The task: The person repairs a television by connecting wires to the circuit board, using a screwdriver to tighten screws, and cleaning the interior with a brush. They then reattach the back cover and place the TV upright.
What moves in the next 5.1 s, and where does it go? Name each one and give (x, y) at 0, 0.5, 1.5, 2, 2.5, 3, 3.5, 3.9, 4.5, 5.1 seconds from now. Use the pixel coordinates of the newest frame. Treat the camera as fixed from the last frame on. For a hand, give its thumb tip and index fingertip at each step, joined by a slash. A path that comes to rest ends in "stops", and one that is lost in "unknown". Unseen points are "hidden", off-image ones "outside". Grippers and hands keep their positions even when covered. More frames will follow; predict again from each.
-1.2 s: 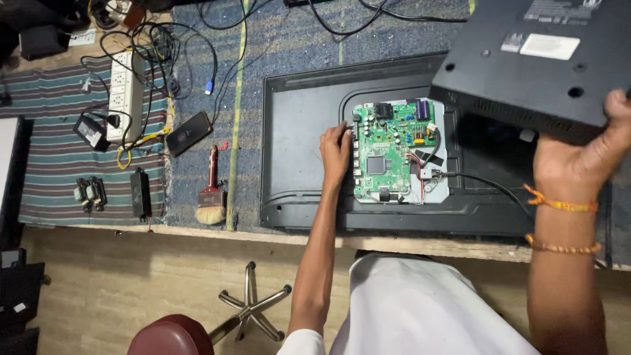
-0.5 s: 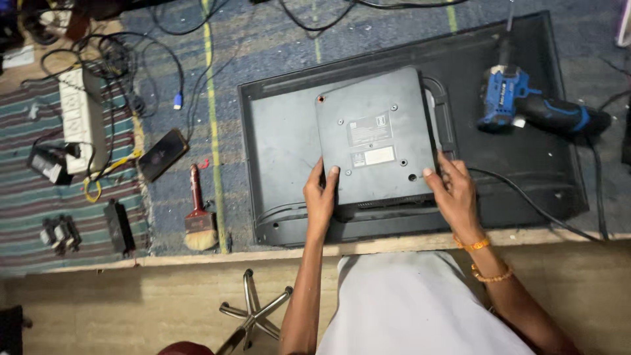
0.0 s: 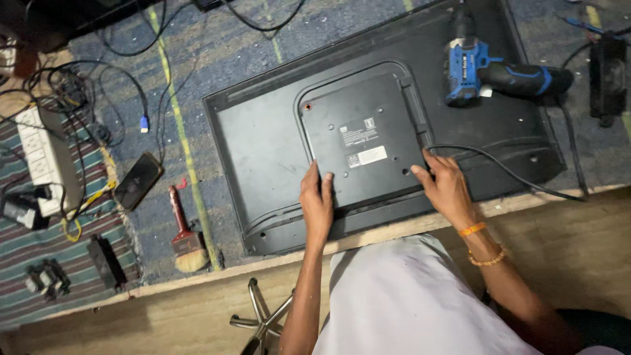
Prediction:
left hand: (327, 176)/(314, 163) (332, 180)/(310, 167) (412, 175)/(400, 138) (344, 157)/(318, 136) (305, 155)/(281, 130) (303, 130)/(284, 101) (300, 131)/(297, 97) (296, 126)/(298, 103) (252, 116)/(260, 91) (262, 110)/(264, 85)
right hand: (415, 169)/(424, 150) (415, 175)/(424, 162) (446, 155)/(451, 150) (439, 154)/(440, 146) (440, 152)/(441, 147) (440, 151)/(440, 145) (440, 152)/(440, 144) (442, 150)/(441, 142) (440, 154)/(444, 148) (440, 160)/(440, 153)

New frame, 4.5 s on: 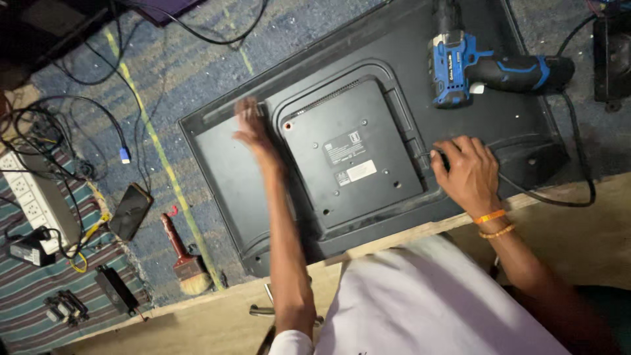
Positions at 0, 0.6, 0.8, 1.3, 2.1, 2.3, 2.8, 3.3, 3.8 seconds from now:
red-handled paintbrush: (186, 262) (186, 262) (186, 262) (186, 262) (177, 254) (179, 250) (154, 260) (160, 261) (160, 261)
left hand: (234, 135)/(239, 103) (242, 131)/(242, 99) (251, 158)/(243, 141) (337, 207)/(286, 182) (183, 255)/(187, 252) (192, 249)/(176, 251) (182, 254)/(154, 257) (200, 198)/(198, 194) (251, 170)/(256, 167)
right hand: (434, 154)/(438, 146) (434, 162)/(434, 153) (433, 160)/(434, 152) (435, 155)/(438, 145) (339, 183)/(341, 146) (338, 181)/(342, 147) (349, 174)/(350, 145) (339, 179)/(341, 148) (340, 187)/(337, 164)

